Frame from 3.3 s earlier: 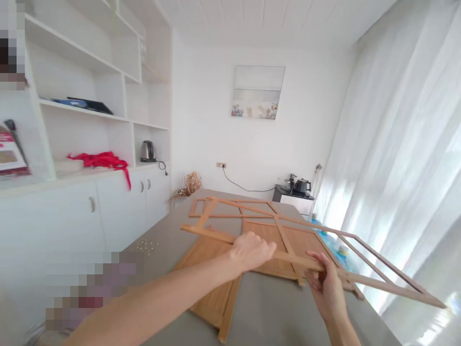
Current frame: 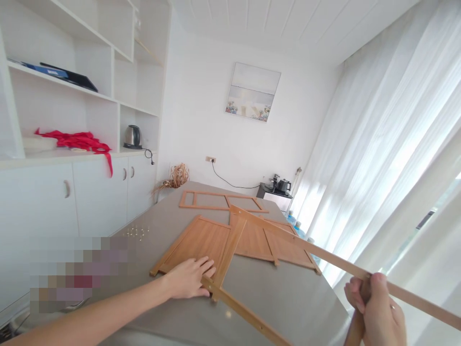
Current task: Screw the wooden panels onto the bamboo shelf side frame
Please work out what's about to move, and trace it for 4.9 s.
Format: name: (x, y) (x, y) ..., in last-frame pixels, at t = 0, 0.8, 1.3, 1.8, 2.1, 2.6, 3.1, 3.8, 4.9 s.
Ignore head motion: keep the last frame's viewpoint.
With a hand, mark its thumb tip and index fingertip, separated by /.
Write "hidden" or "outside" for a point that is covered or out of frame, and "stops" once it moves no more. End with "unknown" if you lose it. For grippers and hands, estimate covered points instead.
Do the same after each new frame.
bamboo ladder-like side frame: hidden (289, 285) (255, 275) (258, 273) (256, 273) (260, 270) (261, 268) (252, 273) (251, 262)
slatted wooden shelf panel: (252, 237) (252, 237) (252, 237) (252, 237) (252, 237) (252, 237) (252, 237) (252, 237) (257, 229)
slatted wooden shelf panel: (198, 248) (204, 225) stops
left hand: (208, 298)/(217, 274) (194, 202)/(197, 212) (220, 245)/(222, 231) (223, 239)/(213, 235) (222, 239)/(209, 235) (231, 239)/(214, 237) (212, 229)/(204, 232) (243, 242)/(234, 244) (260, 239)/(258, 250)

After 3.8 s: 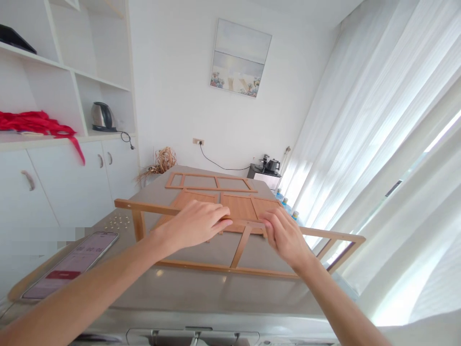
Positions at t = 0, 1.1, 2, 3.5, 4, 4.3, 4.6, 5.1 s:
bamboo ladder-like side frame: (241, 248) (240, 238) (239, 241) (239, 242) (244, 237) stops
slatted wooden shelf panel: (240, 209) (247, 208) hidden hidden (236, 201) (238, 201) (239, 201) (234, 197)
left hand: (231, 221)/(222, 223) (248, 217)/(246, 226) (254, 217)/(254, 217) (253, 222)/(257, 221) (246, 222)/(256, 213) (248, 224)/(253, 211) (243, 220)/(251, 208) (245, 223)/(252, 207)
right hand: (266, 224)/(261, 225) (274, 212)/(276, 224) unknown

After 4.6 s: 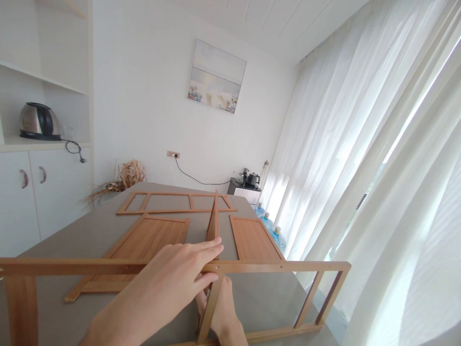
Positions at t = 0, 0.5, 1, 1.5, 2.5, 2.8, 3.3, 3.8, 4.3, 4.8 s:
bamboo ladder-like side frame: (211, 306) (211, 307) (210, 308) (209, 308) (214, 296) (210, 297) (207, 302) (201, 306) (208, 297) (208, 299)
slatted wooden shelf panel: (213, 229) (205, 227) (207, 226) (207, 227) (209, 228) (212, 225) (208, 226) (202, 217) (208, 240) (209, 237)
left hand: (212, 271)/(225, 248) (213, 277)/(225, 247) (214, 274)/(226, 250) (217, 274)/(228, 252) (218, 271)/(227, 249) (214, 270)/(223, 248) (211, 273)/(224, 253) (206, 309)/(217, 253) (11, 184)/(20, 182) (55, 261)/(63, 251)
right hand: (199, 278)/(204, 279) (200, 284)/(197, 286) (200, 288)/(204, 293) (232, 278)/(216, 277) (205, 286)/(209, 275) (202, 285)/(206, 277) (204, 283)/(208, 281) stops

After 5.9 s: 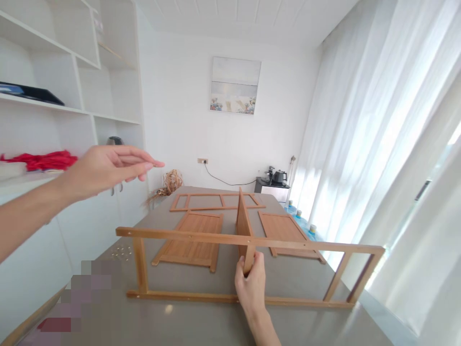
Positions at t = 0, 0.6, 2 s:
left hand: (160, 175)/(160, 172) (233, 252)/(234, 260) (248, 245)/(246, 248)

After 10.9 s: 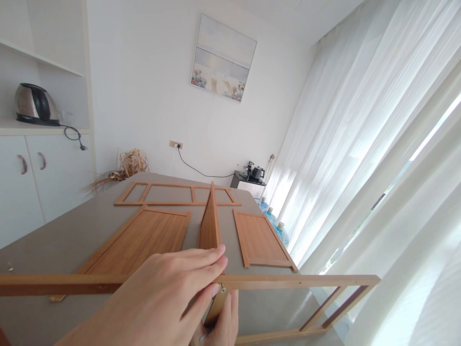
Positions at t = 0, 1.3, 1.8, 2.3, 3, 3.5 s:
bamboo ladder-like side frame: (212, 313) (212, 317) (205, 327) (205, 336) (204, 341) (204, 344)
metal Allen key: hidden hidden hidden outside (250, 333) hidden
left hand: (204, 282)/(228, 263) (212, 280)/(231, 256) (213, 281)/(230, 257) (214, 281)/(233, 257) (214, 283)/(237, 263) (210, 284)/(205, 309)

